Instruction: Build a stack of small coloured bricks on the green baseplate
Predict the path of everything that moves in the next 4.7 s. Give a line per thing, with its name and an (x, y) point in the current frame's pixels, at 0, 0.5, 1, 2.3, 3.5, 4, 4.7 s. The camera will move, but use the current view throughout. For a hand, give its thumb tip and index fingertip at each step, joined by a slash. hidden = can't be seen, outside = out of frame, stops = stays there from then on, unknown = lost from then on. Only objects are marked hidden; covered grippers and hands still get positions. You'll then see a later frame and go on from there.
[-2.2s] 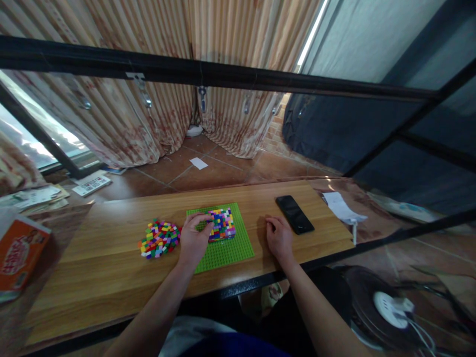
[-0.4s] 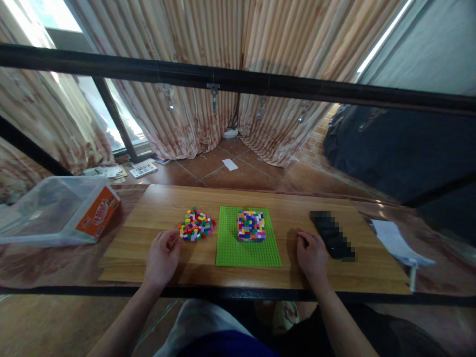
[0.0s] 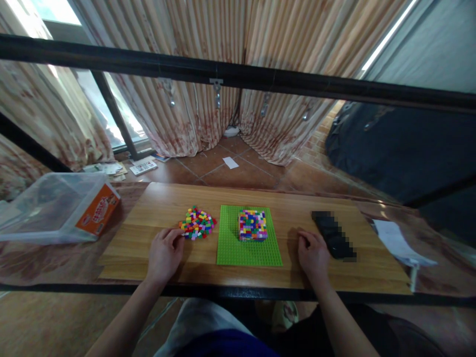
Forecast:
small pinkish purple brick: hidden (190, 226) (241, 221) (242, 218) hidden hidden hidden
left hand: (183, 237)/(186, 234) (191, 232)/(192, 232) (241, 222)/(241, 222) (241, 218)/(240, 215) (218, 231)/(218, 227) (187, 237)/(190, 232) (191, 231)/(193, 231)

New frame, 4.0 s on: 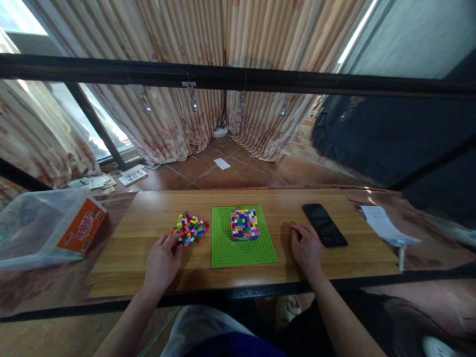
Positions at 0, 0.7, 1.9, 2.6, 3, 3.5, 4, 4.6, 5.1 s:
small red brick: hidden (183, 231) (223, 234) (233, 223) (233, 221) (235, 222) (225, 230) (226, 226) (234, 222)
left hand: (180, 244)/(182, 238) (183, 237)/(186, 237) (224, 231)/(222, 230) (234, 224)/(235, 220) (236, 222)/(232, 220) (237, 221)/(234, 221) (229, 228)/(224, 224) (230, 225)/(227, 223) (236, 224)/(235, 221)

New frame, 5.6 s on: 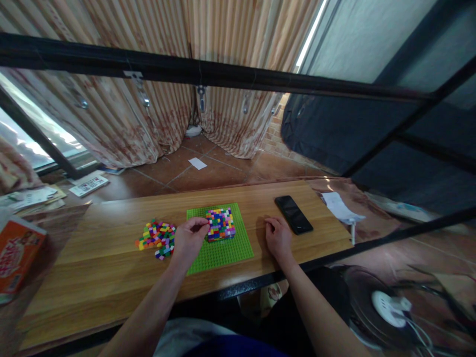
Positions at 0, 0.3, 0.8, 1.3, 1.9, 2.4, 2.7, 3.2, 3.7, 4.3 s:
left hand: (210, 226)/(209, 224) (210, 226)/(209, 225) (210, 225)/(208, 224) (176, 246)/(177, 245) (157, 257)/(160, 250) (153, 257)/(155, 254) (153, 256)/(157, 251) (151, 253)/(154, 251) (150, 252)/(153, 245) (148, 251)/(150, 247)

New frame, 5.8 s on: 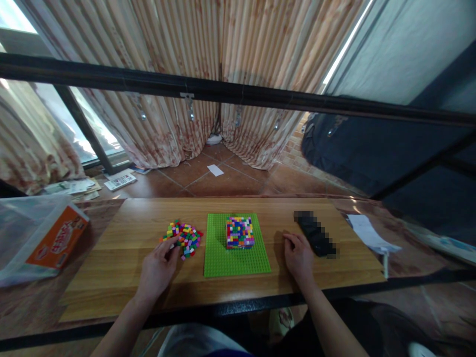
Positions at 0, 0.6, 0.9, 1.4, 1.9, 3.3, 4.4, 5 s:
small green brick: hidden hidden hidden (176, 242) (199, 258) (249, 238) (233, 234) hidden
left hand: (178, 247)/(180, 239) (180, 246)/(181, 241) (180, 247)/(180, 241) (177, 247)/(177, 241) (202, 266)/(202, 257) (150, 268)/(150, 263) (154, 262)/(156, 259) (155, 252)/(155, 243)
right hand: (287, 239)/(283, 236) (287, 238)/(282, 236) (287, 238)/(281, 235) (286, 237)/(280, 235) (265, 248)/(259, 242) (251, 239)/(245, 236) (236, 234)/(235, 217) (231, 253)/(231, 235)

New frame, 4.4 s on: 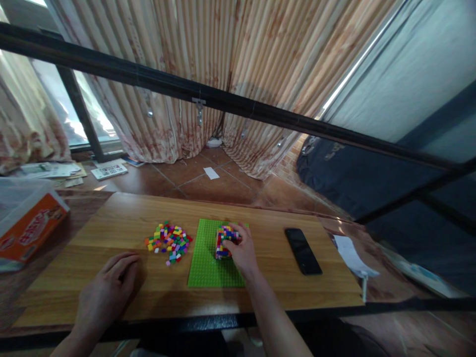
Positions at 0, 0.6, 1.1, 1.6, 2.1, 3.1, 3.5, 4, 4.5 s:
pile of small coloured bricks: (169, 241) (169, 241) (171, 252) (170, 264) (178, 255) stops
left hand: (137, 265)/(138, 261) (140, 254)/(141, 244) (173, 231)/(181, 224) (171, 245)/(178, 236) (163, 236)/(168, 230) stops
right hand: (226, 243)/(228, 226) (220, 264)/(223, 245) (163, 270)/(177, 230) (162, 273)/(167, 241) (196, 274)/(186, 260) (188, 278)/(183, 274) (187, 276)/(184, 272) (189, 283)/(186, 281) (191, 278)/(184, 277)

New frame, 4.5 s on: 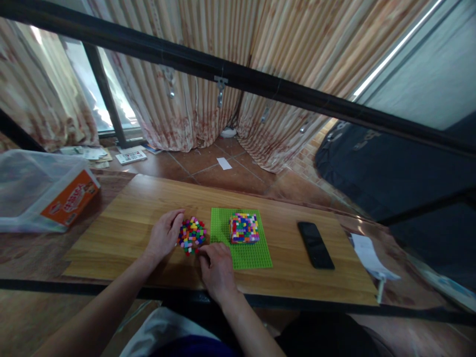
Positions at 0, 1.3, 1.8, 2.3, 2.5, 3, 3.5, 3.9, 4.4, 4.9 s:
small lilac brick: hidden (195, 248) (193, 244) (212, 253) (242, 236) (244, 227) stops
right hand: (203, 256)/(197, 254) (197, 252)/(194, 250) (193, 247)/(190, 244) (216, 254)/(209, 250) (245, 241)/(239, 235) (247, 228)/(242, 227) stops

